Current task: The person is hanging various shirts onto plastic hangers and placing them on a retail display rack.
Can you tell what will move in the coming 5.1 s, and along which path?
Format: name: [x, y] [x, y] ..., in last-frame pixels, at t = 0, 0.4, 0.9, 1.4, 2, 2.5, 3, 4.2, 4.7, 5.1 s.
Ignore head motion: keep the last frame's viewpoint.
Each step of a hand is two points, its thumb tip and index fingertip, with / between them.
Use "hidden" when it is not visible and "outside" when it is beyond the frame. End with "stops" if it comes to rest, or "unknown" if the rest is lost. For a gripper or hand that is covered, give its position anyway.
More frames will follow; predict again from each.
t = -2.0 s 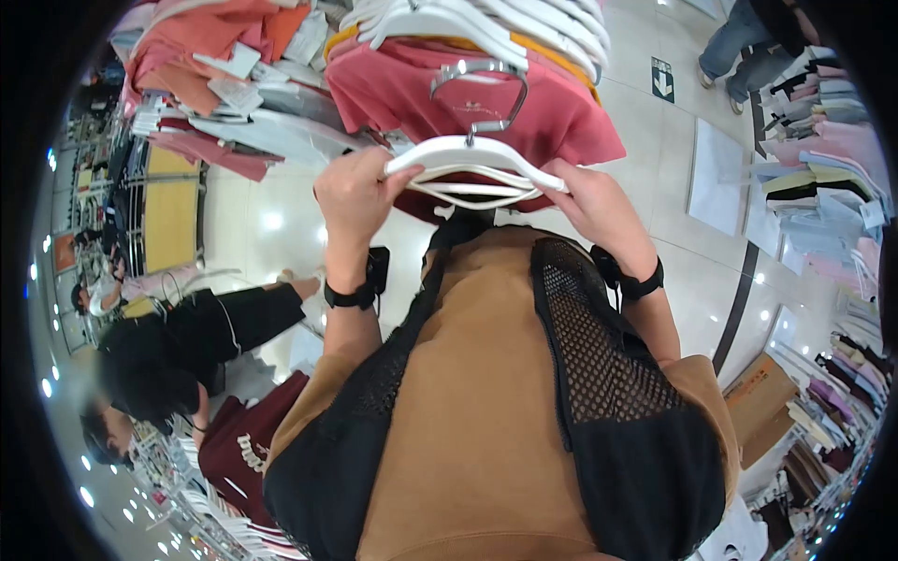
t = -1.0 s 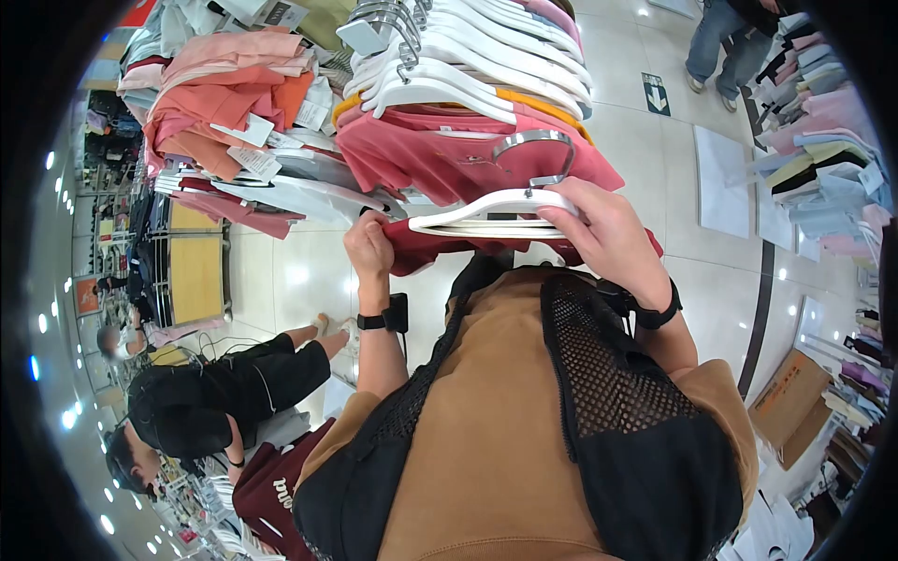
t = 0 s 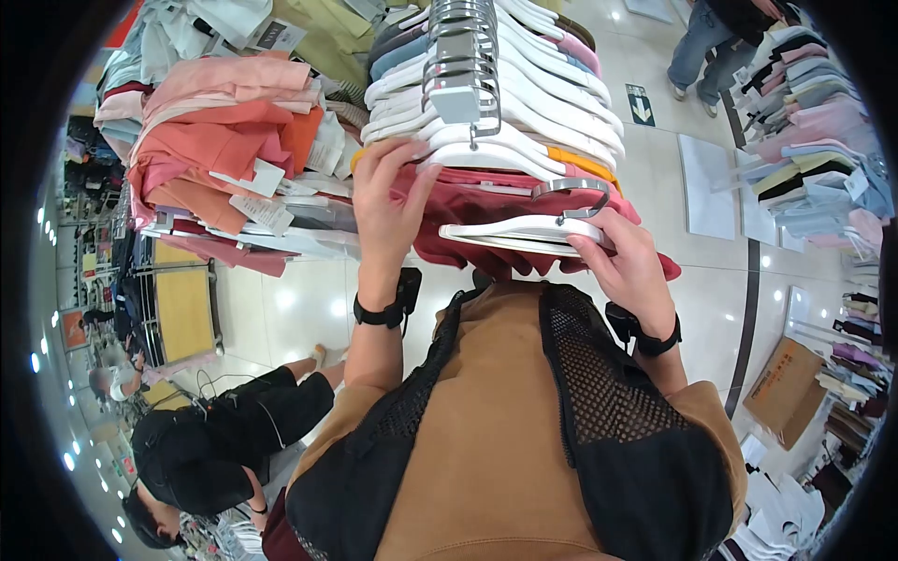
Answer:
white plastic hanger: [550, 229] [530, 190] [484, 154] [489, 167] [497, 175] [485, 162] stops
dark red T-shirt: [512, 259] [503, 228] [481, 208] [477, 216] [515, 216] [523, 221] stops
pink printed T-shirt: [227, 77] [227, 77] [227, 77] [227, 77] [227, 77] [227, 77] [227, 76] [70, 254] [221, 256] [329, 266]
left hand: [425, 163]/[409, 142] [452, 138]/[431, 117] [447, 136]/[439, 121] [436, 160]/[433, 143] [432, 179]/[427, 169] [191, 160]/[177, 158] [179, 82]/[166, 59] unknown
right hand: [569, 239]/[574, 222] [552, 204]/[563, 185] [506, 164]/[522, 143] [510, 179]/[521, 157] [548, 210]/[564, 161] [494, 271]/[491, 256] [433, 259]/[434, 256] [436, 253]/[436, 248] [390, 278]/[373, 194] [450, 270]/[432, 238]

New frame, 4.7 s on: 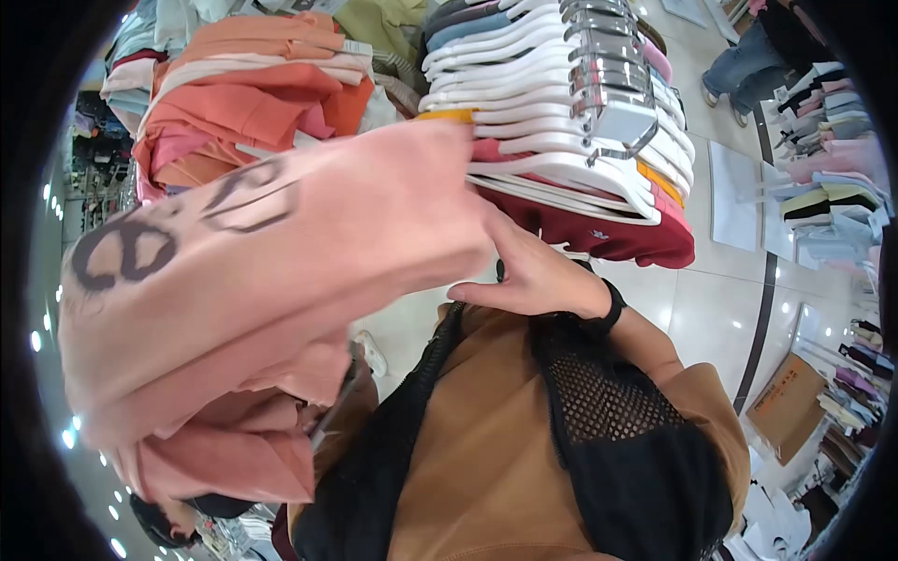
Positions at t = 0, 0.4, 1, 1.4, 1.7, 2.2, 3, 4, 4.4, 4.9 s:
pink printed T-shirt: [260, 273] [404, 279] [572, 311] [617, 293] [587, 300] [591, 288] [562, 280] [543, 280] [514, 277] [535, 287]
left hand: [153, 394]/[127, 323] [223, 320]/[234, 273] [511, 327]/[506, 311] [568, 316]/[573, 293] [557, 324]/[560, 305] [569, 321]/[565, 298] [531, 302]/[509, 295] [491, 257]/[491, 251] [496, 256]/[487, 251] [505, 247]/[500, 254]
right hand: [455, 287]/[445, 189] [525, 283]/[509, 246] [645, 319]/[638, 321] [604, 347]/[609, 352] [587, 335]/[600, 333] [611, 311]/[606, 309] [619, 305]/[631, 300] [668, 289]/[663, 280] [649, 160]/[660, 143] [661, 148]/[670, 136]

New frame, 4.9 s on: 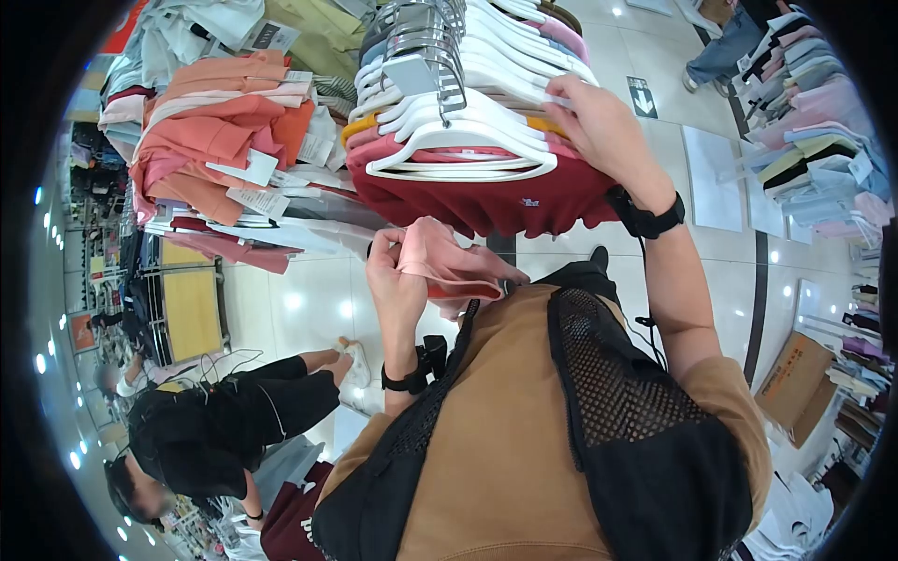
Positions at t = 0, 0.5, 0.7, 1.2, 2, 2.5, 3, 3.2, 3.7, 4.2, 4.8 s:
pink printed T-shirt: [446, 259] [443, 257] [425, 248] [413, 241] [440, 247] [458, 248] [449, 265] [426, 275] [453, 254] [465, 262] [485, 253]
white plastic hanger: [494, 81] [647, 90] [721, 160] [550, 245] [466, 243] [474, 243] [399, 297] [358, 251] [475, 247] [474, 253] [479, 262]
left hand: [414, 225]/[414, 234] [404, 218]/[417, 248] [385, 217]/[387, 240] [375, 202]/[377, 226] [435, 245]/[434, 232] [460, 260]/[427, 244] [376, 281]/[351, 275] [319, 264]/[310, 266] [451, 261]/[435, 246] [439, 259]/[413, 249] [456, 263]/[420, 255]
right hand: [550, 107]/[558, 93] [732, 157]/[730, 130] [796, 239]/[796, 219] [640, 277]/[628, 253] [513, 257]/[502, 239] [522, 264]/[508, 252] [526, 252]/[513, 246] [534, 248]/[532, 234] [487, 280]/[490, 267] [499, 285]/[502, 272] [519, 273]/[513, 251]

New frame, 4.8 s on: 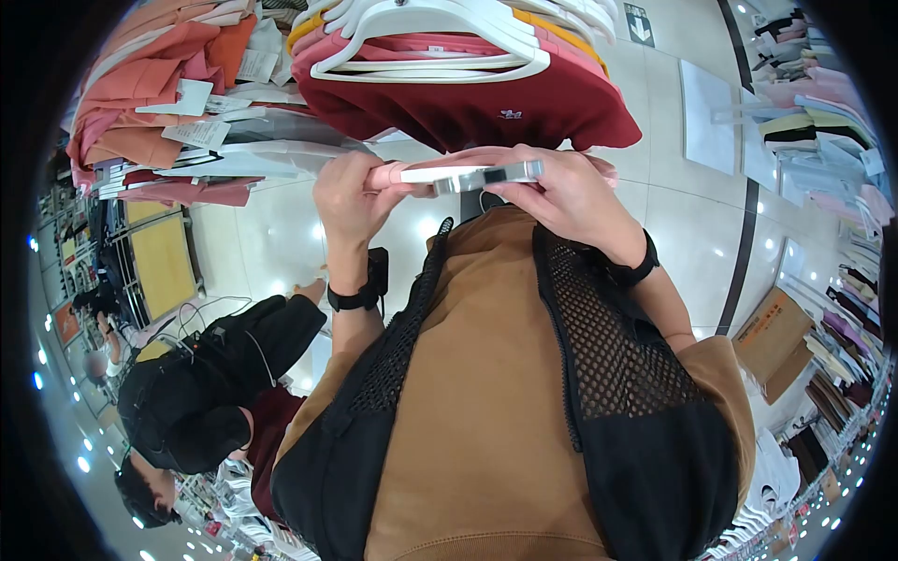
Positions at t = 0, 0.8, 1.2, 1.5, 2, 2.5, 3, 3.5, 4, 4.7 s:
pink printed T-shirt: [456, 163] [486, 188] [478, 178] [468, 179] [470, 175] [490, 166] [476, 128] [457, 124] [458, 125] [461, 106]
white plastic hanger: [449, 174] [487, 172] [461, 154] [463, 154] [489, 154] [518, 142] [465, 38] [408, 13] [415, 23] [412, 22]
left hand: [420, 175]/[377, 168] [447, 177]/[414, 169] [410, 164]/[376, 170] [409, 164]/[375, 170] [397, 132]/[366, 84] [404, 6]/outside outside [377, 21]/outside [420, 32]/outside unknown
right hand: [498, 187]/[492, 160] [515, 188]/[519, 169] [571, 174]/[571, 158] [558, 169]/[561, 156] [506, 166]/[513, 141] [535, 148]/[543, 134] [512, 50]/[525, 36] [429, 10]/outside [445, 43]/[447, 6] [594, 140]/[593, 127]

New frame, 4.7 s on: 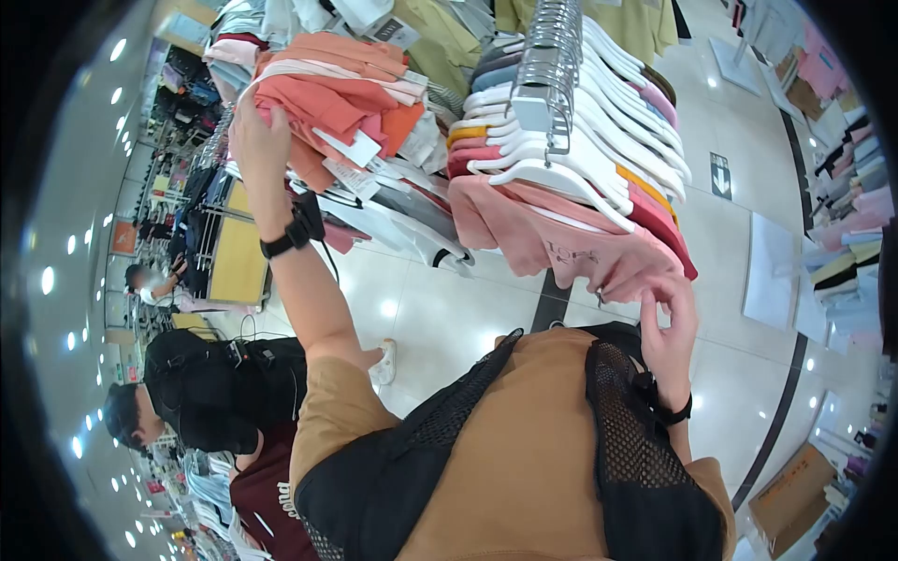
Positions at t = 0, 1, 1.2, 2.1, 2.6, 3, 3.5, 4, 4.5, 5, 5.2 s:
salmon orange shirt: [344, 55] [334, 52] [338, 54] [296, 51] [211, 276] [339, 223] [457, 250] [537, 283] [473, 260] [510, 293] [518, 280]
left hand: [277, 97]/[258, 82] [269, 53]/[260, 63] [271, 51]/[261, 63] unknown
right hand: [651, 286]/[653, 276] [638, 306]/[640, 297] [634, 304]/[637, 297] [522, 274]/[514, 249] [419, 218]/[442, 124] [453, 285]/[415, 234] [561, 230]/[542, 249] [548, 239]/[528, 243] [508, 308]/[514, 311] [540, 278]/[543, 271] [551, 259]/[552, 261]

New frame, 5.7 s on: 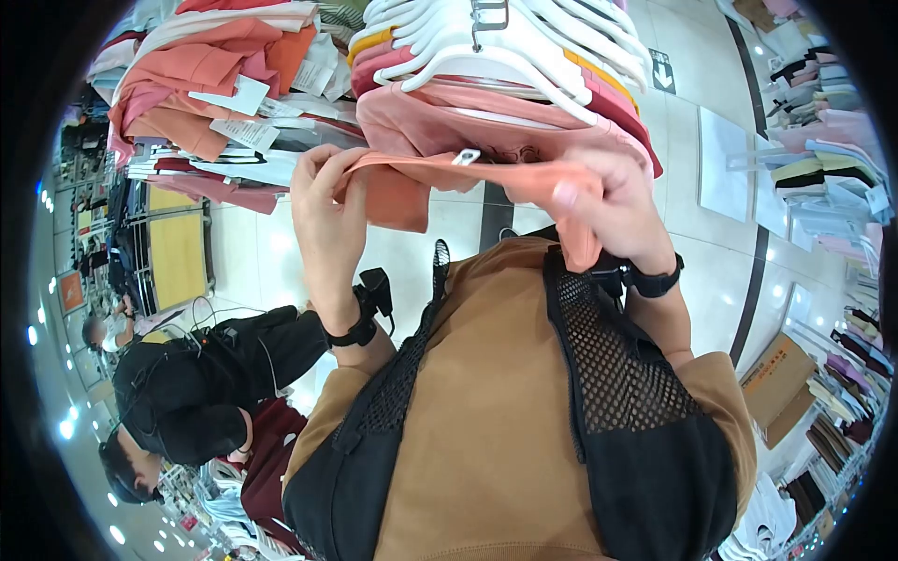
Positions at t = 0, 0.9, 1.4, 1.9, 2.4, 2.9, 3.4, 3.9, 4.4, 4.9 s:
salmon orange shirt: [470, 177] [489, 184] [458, 188] [427, 200] [416, 216] [437, 207] [429, 203] [407, 195] [398, 178] [366, 196]
white plastic hanger: hidden hidden hidden [535, 4] [535, 4] [539, 2] outside [758, 185] [533, 174] [493, 190]
left hand: [363, 169]/[363, 150] [463, 199]/[431, 140] [373, 180]/[366, 159] [357, 168]/[345, 154] [379, 184]/[372, 170] [391, 178]/[387, 170] [403, 174]/[395, 163] [364, 154]/[355, 159] [352, 146]/[344, 155] [319, 169]/[323, 172]
right hand: [562, 175]/[545, 185] [466, 148]/[463, 142] [539, 201]/[568, 206] [616, 118]/[612, 117] [590, 57]/[576, 34] [600, 48]/[604, 36] [655, 45]/[656, 32] [817, 287]/[823, 270] [638, 234]/[630, 201] [612, 239]/[599, 203]

